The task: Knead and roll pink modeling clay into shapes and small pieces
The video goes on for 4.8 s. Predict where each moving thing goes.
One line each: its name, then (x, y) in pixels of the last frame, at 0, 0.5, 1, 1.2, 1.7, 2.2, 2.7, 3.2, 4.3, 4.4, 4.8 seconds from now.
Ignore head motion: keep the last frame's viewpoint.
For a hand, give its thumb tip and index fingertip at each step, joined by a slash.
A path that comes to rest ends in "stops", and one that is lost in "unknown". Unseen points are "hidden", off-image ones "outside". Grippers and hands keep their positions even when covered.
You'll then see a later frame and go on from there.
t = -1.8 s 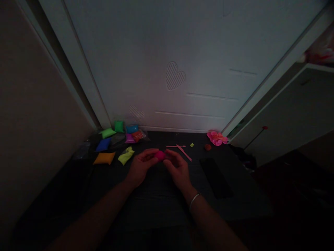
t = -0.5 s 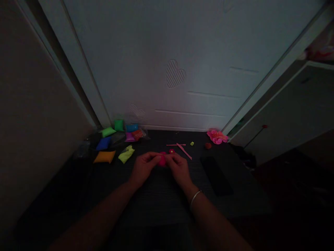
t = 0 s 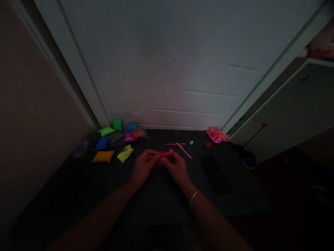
left hand: (160, 155)/(158, 154) (166, 163)/(164, 156) (166, 165)/(164, 158) (166, 164)/(164, 157) (162, 157)/(162, 155) (162, 158)/(161, 153) (161, 157)/(160, 154) (164, 161)/(163, 154) (164, 162)/(163, 157) (164, 162)/(164, 158) (162, 159)/(163, 158)
right hand: (162, 159)/(162, 157) (165, 156)/(165, 156) (167, 154)/(165, 158) (166, 156)/(165, 158) (166, 156)/(164, 157) (165, 156)/(164, 160) (166, 156)/(164, 159) (171, 152)/(164, 155) (165, 157)/(164, 158) stops

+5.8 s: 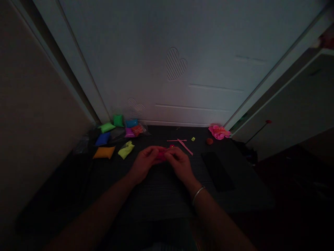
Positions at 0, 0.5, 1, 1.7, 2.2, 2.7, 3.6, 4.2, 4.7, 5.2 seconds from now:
pink clay lump: (161, 155) (164, 151) (162, 152) (163, 152) (163, 152) (163, 153) (163, 154) (163, 154) (164, 158) (166, 161)
left hand: (160, 151)/(163, 150) (163, 155)/(163, 147) (162, 155)/(162, 149) (161, 155)/(163, 149) (161, 156)/(162, 148) (159, 153)/(161, 148) (160, 153)/(163, 149) (157, 150)/(164, 152) (158, 154)/(164, 156) (161, 158)/(170, 159)
right hand: (166, 155)/(164, 155) (166, 153)/(164, 147) (163, 156)/(163, 148) (165, 156)/(162, 154) (166, 156)/(162, 152) (167, 155)/(163, 153) (165, 155)/(165, 150) (161, 162)/(163, 146) (161, 164)/(159, 153) (159, 165)/(158, 153)

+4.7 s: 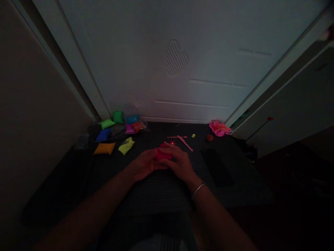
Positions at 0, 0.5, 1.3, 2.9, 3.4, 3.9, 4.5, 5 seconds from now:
pink clay lump: (164, 154) (166, 157) (172, 156) hidden hidden (141, 149) (152, 155) (151, 159)
left hand: (158, 150)/(164, 152) (161, 154)/(171, 155) (158, 148)/(172, 159) (152, 147)/(163, 142) (155, 151)/(168, 145) (142, 140)/(144, 137) (152, 143)/(158, 145) (158, 150)/(159, 150)
right hand: (161, 160)/(159, 149) (159, 161)/(158, 149) (174, 147)/(168, 144) unknown

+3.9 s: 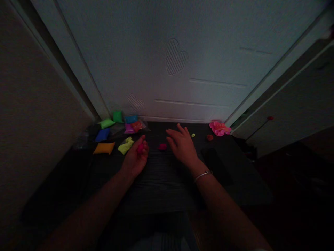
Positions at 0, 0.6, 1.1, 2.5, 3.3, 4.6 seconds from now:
pink clay lump: (140, 149) (151, 155) (150, 159) (152, 160) (150, 157) hidden
pink clay lump: (163, 146) (156, 147) (158, 151) (161, 151) (165, 146) (165, 148)
left hand: (141, 140)/(144, 137) (152, 143)/(157, 144) (158, 150)/(159, 150) (159, 150)/(158, 148) (157, 147)/(158, 149) (166, 154)/(164, 146)
right hand: (168, 138)/(165, 130) (154, 151)/(152, 142) (155, 158)/(152, 146) (160, 156)/(157, 149) (167, 147)/(166, 142) (166, 152)/(161, 143)

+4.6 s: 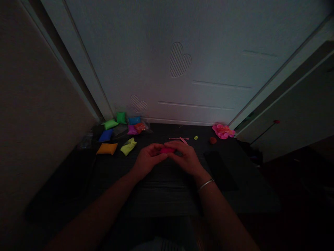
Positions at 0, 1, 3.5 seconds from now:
left hand: (168, 156)/(166, 148) (168, 158)/(168, 150) (161, 151)/(178, 153)
right hand: (168, 155)/(164, 145) (157, 167)/(154, 144) (125, 179)/(119, 157)

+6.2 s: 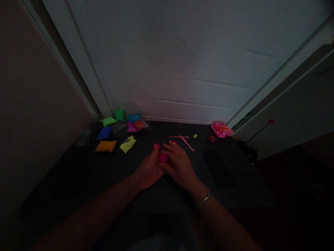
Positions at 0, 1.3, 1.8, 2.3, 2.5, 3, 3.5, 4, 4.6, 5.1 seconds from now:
left hand: (159, 146)/(171, 150) (165, 155)/(169, 153) (165, 155)/(169, 154) (166, 156)/(169, 156) (166, 155)/(170, 155) (166, 154)/(171, 155) (164, 153)/(169, 157) (168, 156)/(171, 157) (165, 151)/(167, 147) (168, 155)/(168, 151)
right hand: (161, 166)/(159, 151) (165, 164)/(165, 148) (165, 164)/(165, 147) (164, 164)/(163, 147) (164, 163)/(162, 149) (164, 164)/(162, 151) (163, 164)/(163, 152) (164, 165)/(164, 152) (170, 158)/(168, 149) (171, 156)/(168, 152)

